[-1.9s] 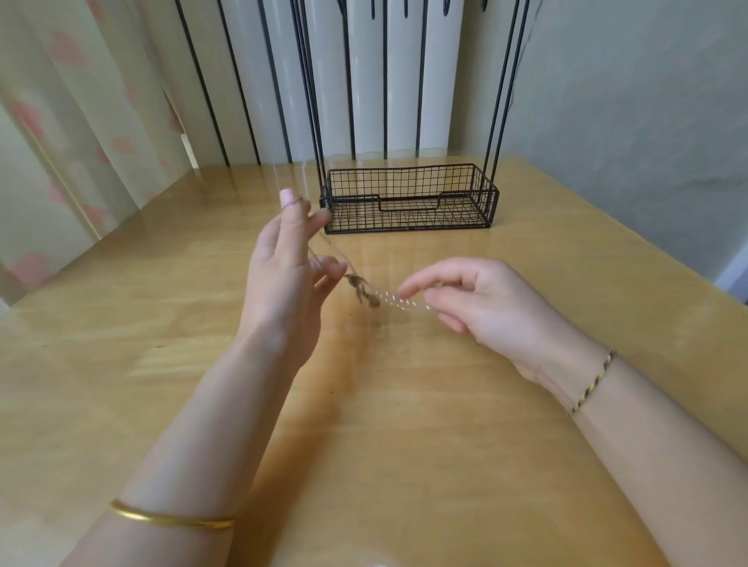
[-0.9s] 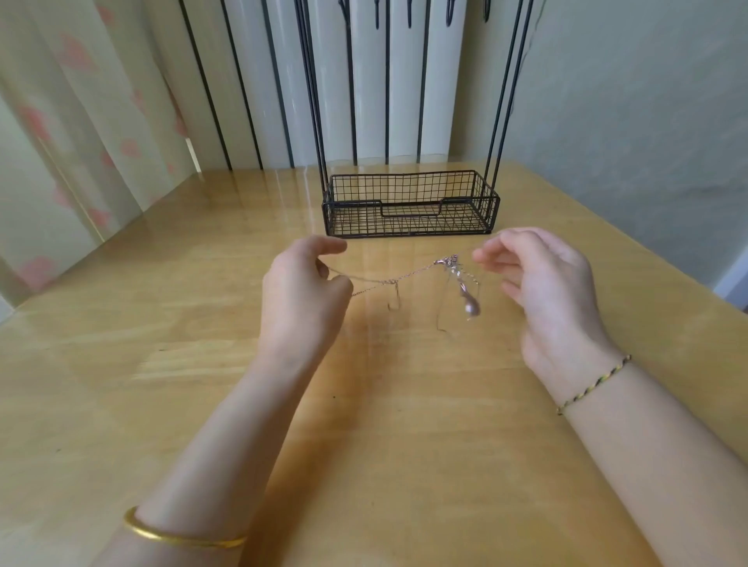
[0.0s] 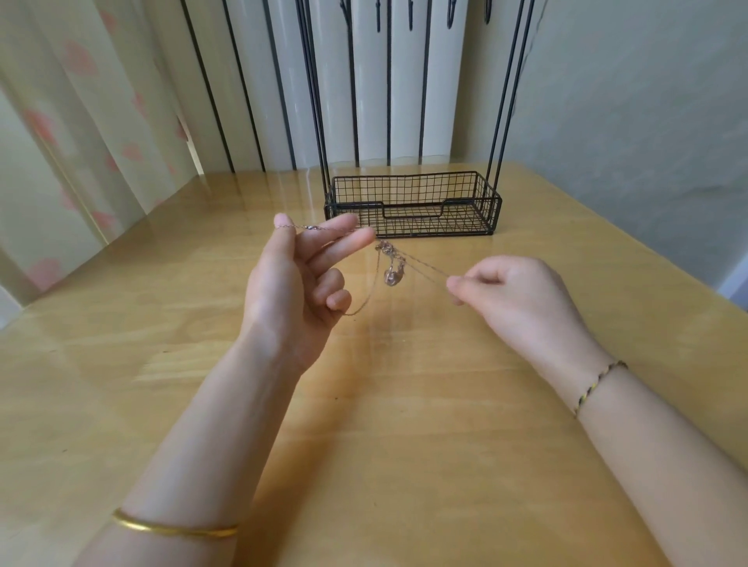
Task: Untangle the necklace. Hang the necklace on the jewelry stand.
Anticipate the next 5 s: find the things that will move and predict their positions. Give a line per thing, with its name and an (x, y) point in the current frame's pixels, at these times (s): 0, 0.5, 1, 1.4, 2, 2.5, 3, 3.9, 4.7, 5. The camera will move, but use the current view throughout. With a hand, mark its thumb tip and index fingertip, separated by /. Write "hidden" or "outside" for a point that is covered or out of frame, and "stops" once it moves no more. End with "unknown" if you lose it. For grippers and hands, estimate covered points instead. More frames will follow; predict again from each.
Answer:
tangled silver necklace with pendant: (390, 260) (419, 284) (408, 261) (417, 266) (405, 289) (407, 285) (419, 293) (401, 282) (406, 274) (402, 281)
left hand: (290, 216)/(360, 225) (398, 234)/(391, 294) (411, 316)/(391, 229) (378, 306)/(373, 206) (388, 246)/(377, 212) (374, 235)/(383, 213) (377, 271)/(369, 282) (394, 277)/(395, 273) (411, 274)/(407, 260) (398, 261)/(399, 260)
right hand: (449, 276)/(455, 298) (487, 258)/(477, 235) (479, 288)/(470, 263) (409, 330)/(444, 244) (415, 294)/(442, 200) (413, 296)/(430, 217) (427, 278)/(431, 204) (440, 281)/(451, 207) (414, 282)/(414, 275) (436, 269)/(428, 263)

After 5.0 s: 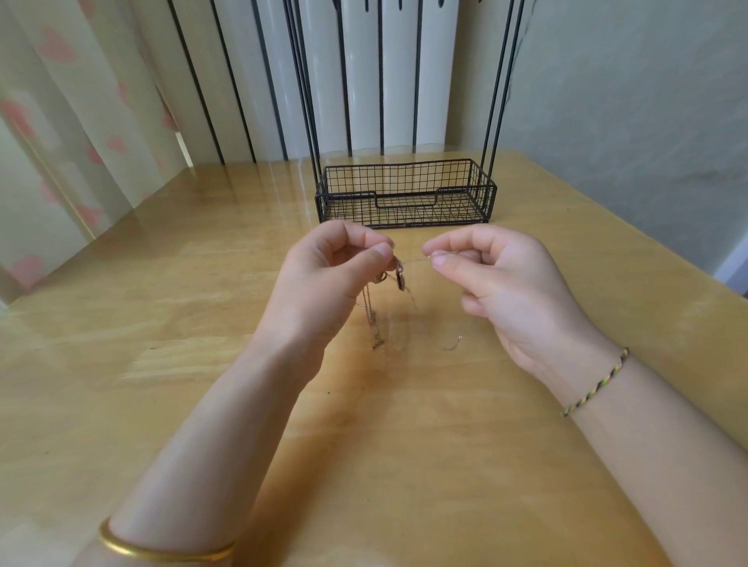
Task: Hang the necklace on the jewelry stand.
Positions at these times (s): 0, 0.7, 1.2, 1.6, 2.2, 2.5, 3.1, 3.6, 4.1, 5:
tangled silver necklace with pendant: (394, 271) (376, 265) (383, 280) (391, 280) (382, 273) (386, 269) (395, 275) (369, 280) (373, 265) (383, 276)
left hand: (389, 250)/(390, 249) (361, 239)/(363, 239) (383, 244)/(381, 250) (380, 250)/(381, 257) (371, 245)/(374, 253) (379, 242)/(382, 250) (391, 243)/(392, 250) (361, 240)/(366, 247) (345, 229)/(352, 237) (352, 253)/(361, 245)
right hand: (429, 258)/(420, 253) (424, 271)/(439, 303) (408, 271)/(392, 261) (410, 276)/(415, 271) (395, 297)/(408, 285) (395, 296)/(404, 281) (416, 288)/(398, 234) (461, 248)/(447, 228) (435, 257)/(433, 279) (467, 219)/(468, 251)

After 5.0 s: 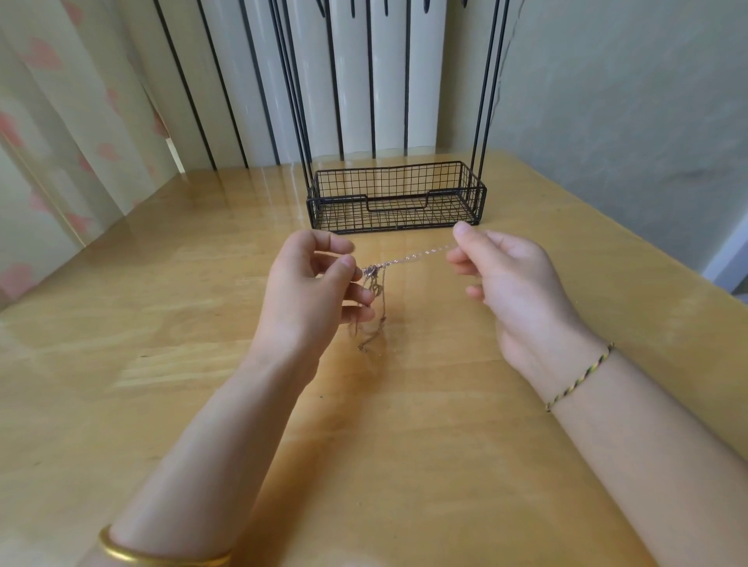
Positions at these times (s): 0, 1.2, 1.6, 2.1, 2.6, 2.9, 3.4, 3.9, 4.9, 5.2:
tangled silver necklace with pendant: (373, 279) (365, 287) (360, 269) (362, 295) (373, 303) (395, 316) (378, 308) (387, 313) (401, 309) (401, 309)
left hand: (342, 257)/(350, 249) (313, 256)/(340, 235) (293, 248)/(317, 221) (296, 239)/(318, 216) (355, 245)/(367, 246) (404, 305)/(396, 288) (375, 287)/(375, 286) (384, 283)/(387, 285) (399, 283)/(398, 285) (399, 273)/(400, 285)
right hand: (455, 222)/(457, 253) (463, 238)/(453, 249) (479, 251)/(481, 259) (398, 276)/(415, 291) (407, 259)/(409, 265) (414, 254)/(415, 259) (419, 260)/(418, 264) (403, 278)/(395, 277) (408, 281)/(407, 286) (408, 281)/(404, 283)

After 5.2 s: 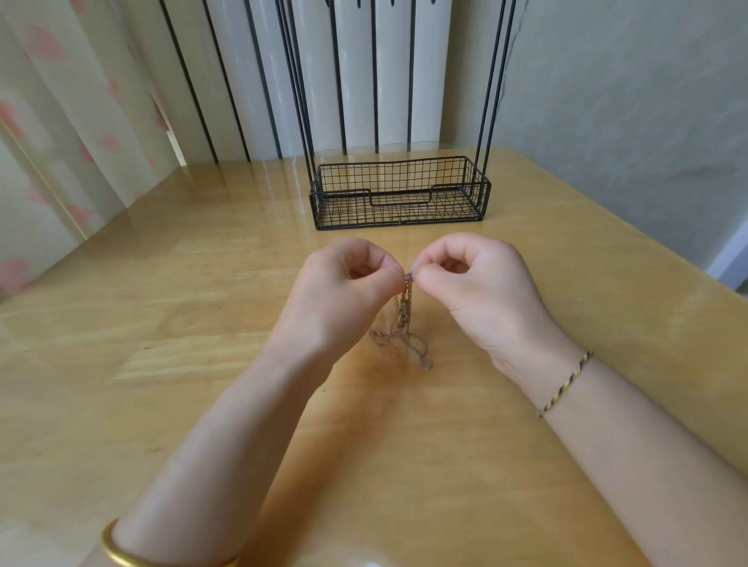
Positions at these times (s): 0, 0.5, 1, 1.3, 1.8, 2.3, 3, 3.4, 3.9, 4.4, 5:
tangled silver necklace with pendant: (404, 304) (400, 284) (391, 292) (391, 290) (405, 300) (397, 278) (415, 306) (405, 310) (399, 305) (405, 315) (399, 306)
left hand: (403, 267)/(404, 279) (376, 255)/(382, 259) (353, 253)/(373, 262) (334, 259)/(336, 255) (362, 227)/(344, 167) (324, 256)/(311, 148) (408, 275)/(394, 202) (417, 276)/(404, 222) (397, 274)/(401, 225) (421, 282)/(419, 283) (395, 262)/(400, 270)
right hand: (412, 275)/(408, 278) (420, 264)/(419, 269) (431, 261)/(431, 265) (430, 265)/(434, 271) (440, 265)/(442, 267) (441, 260)/(441, 259) (443, 249)/(441, 253) (451, 248)/(446, 247) (442, 257)/(438, 256) (438, 253)/(434, 254) (394, 271)/(390, 273)

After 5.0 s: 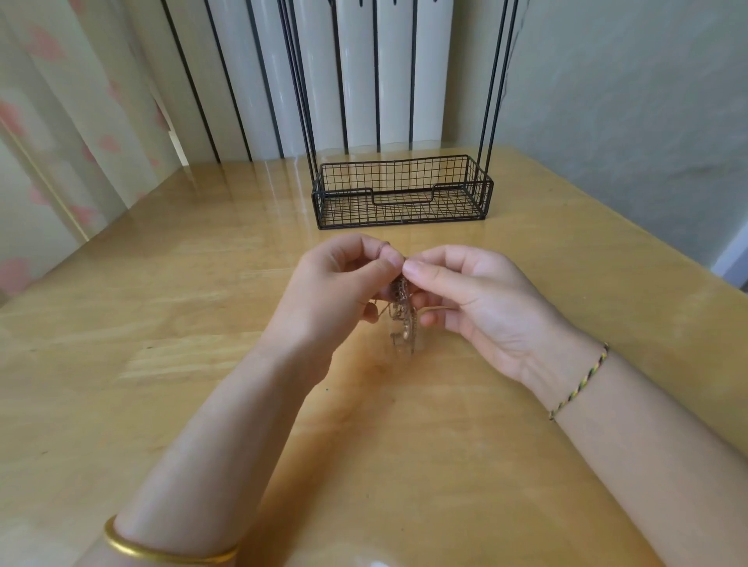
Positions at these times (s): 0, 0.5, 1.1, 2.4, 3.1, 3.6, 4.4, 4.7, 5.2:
tangled silver necklace with pendant: (402, 305) (407, 308) (400, 295) (399, 298) (395, 335) (387, 319) (405, 293) (405, 290) (397, 287)
left hand: (399, 261)/(403, 269) (409, 271)/(416, 289) (385, 259)/(399, 276) (318, 262)/(327, 224) (382, 297)/(381, 283) (384, 297)/(382, 298) (403, 279)/(412, 262) (403, 271)/(407, 252) (400, 265)/(401, 246)
right hand: (397, 270)/(393, 272) (415, 263)/(423, 262) (431, 255)/(440, 237) (466, 248)/(467, 197) (441, 245)/(422, 226) (484, 244)/(483, 198) (449, 299)/(431, 269) (419, 281)/(404, 260) (413, 262)/(407, 264)

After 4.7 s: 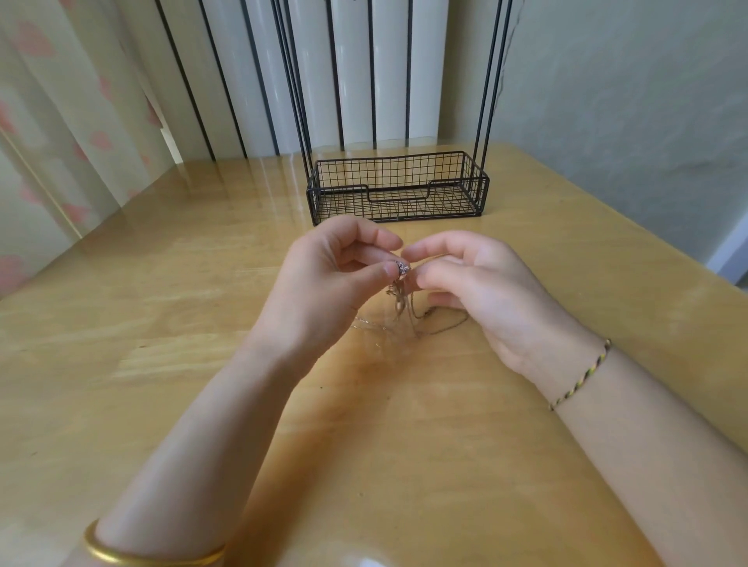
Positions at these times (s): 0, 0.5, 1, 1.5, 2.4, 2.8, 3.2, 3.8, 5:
tangled silver necklace with pendant: (400, 286) (392, 283) (389, 282) (393, 281) (415, 278) (398, 283) (392, 281) (404, 286) (397, 281)
left hand: (398, 268)/(401, 248) (395, 262)/(395, 243) (387, 254)/(392, 227) (379, 250)/(391, 241) (378, 250)/(386, 253) (393, 260)/(392, 269) (389, 258)/(390, 263) (402, 259)/(401, 260) (374, 248)/(382, 265)
right hand: (414, 278)/(398, 256) (408, 259)/(401, 260) (402, 266)/(404, 265) (393, 257)/(397, 259) (421, 257)/(425, 258) (415, 261)/(409, 255) (398, 265)/(399, 263) (399, 269)/(403, 264) (410, 251)/(412, 265)

